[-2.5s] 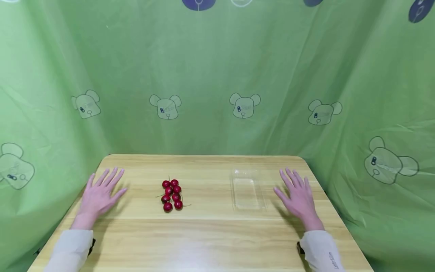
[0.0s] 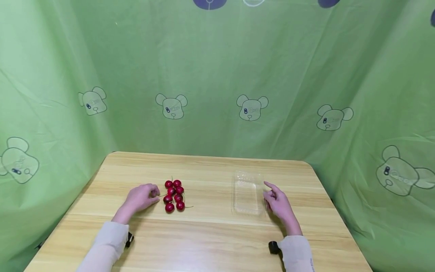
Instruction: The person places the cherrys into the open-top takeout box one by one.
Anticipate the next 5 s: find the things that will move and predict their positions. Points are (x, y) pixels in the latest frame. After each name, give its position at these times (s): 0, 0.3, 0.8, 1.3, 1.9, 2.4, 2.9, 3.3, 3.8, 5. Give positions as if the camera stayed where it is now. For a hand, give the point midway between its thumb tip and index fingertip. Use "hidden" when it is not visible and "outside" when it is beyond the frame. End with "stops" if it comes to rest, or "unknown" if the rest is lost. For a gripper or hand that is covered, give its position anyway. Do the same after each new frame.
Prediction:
red cherry: (171, 191) (171, 191) (171, 191) (171, 191) (172, 183) (174, 180) (180, 177) (185, 176) (191, 176) (212, 175)
left hand: (171, 196) (171, 197) (171, 196) (171, 193) (171, 187) (174, 184) (179, 183) (185, 182) (191, 181) (212, 180)

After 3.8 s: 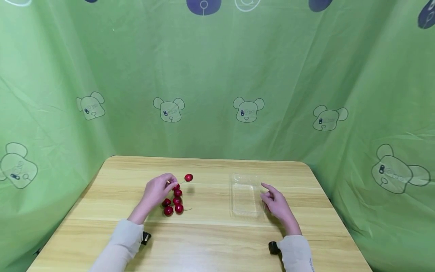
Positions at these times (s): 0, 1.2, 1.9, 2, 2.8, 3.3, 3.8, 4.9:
red cherry: (189, 178) (209, 177) (221, 177) (223, 177) (231, 176) (234, 177) (235, 178) (234, 184)
left hand: (189, 183) (209, 181) (222, 181) (223, 181) (232, 180) (235, 181) (237, 181) (239, 182)

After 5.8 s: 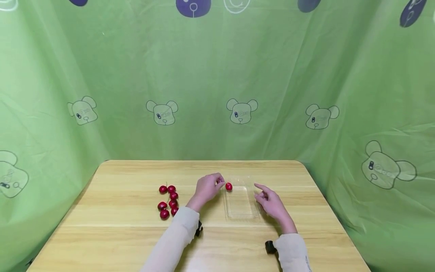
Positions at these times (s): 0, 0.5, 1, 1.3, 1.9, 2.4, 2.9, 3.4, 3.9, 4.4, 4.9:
left hand: (235, 183) (232, 183) (223, 178) (211, 173) (189, 170) (180, 175) (179, 180) (176, 182) (170, 187) stops

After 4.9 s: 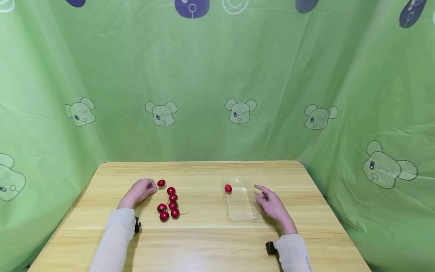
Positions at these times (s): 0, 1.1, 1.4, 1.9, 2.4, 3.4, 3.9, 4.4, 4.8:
red cherry: (161, 183) (168, 178) (175, 177) (188, 176) (202, 178) (223, 183) (228, 187) (229, 197) (229, 196)
left hand: (168, 189) (175, 184) (181, 183) (194, 182) (207, 183) (227, 187) (231, 190) stops

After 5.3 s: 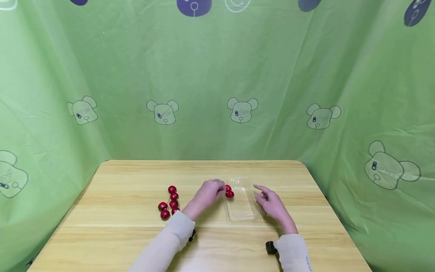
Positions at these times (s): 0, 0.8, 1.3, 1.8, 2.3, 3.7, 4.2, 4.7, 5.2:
left hand: (235, 191) (236, 190) (234, 188) (216, 187) (198, 195) (200, 210) stops

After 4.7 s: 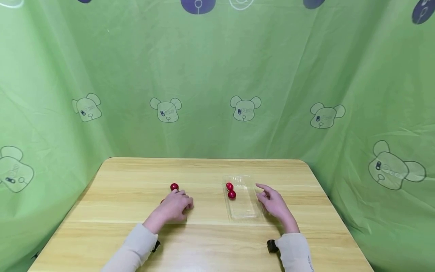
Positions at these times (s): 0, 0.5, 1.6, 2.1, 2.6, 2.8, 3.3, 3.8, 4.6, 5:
red cherry: hidden hidden (190, 203) (200, 197) (213, 192) (220, 193) (231, 195) (234, 198) (234, 202) (234, 202)
left hand: (199, 210) (200, 207) (202, 198) (209, 194) (221, 190) (228, 190) (238, 192) (240, 194) stops

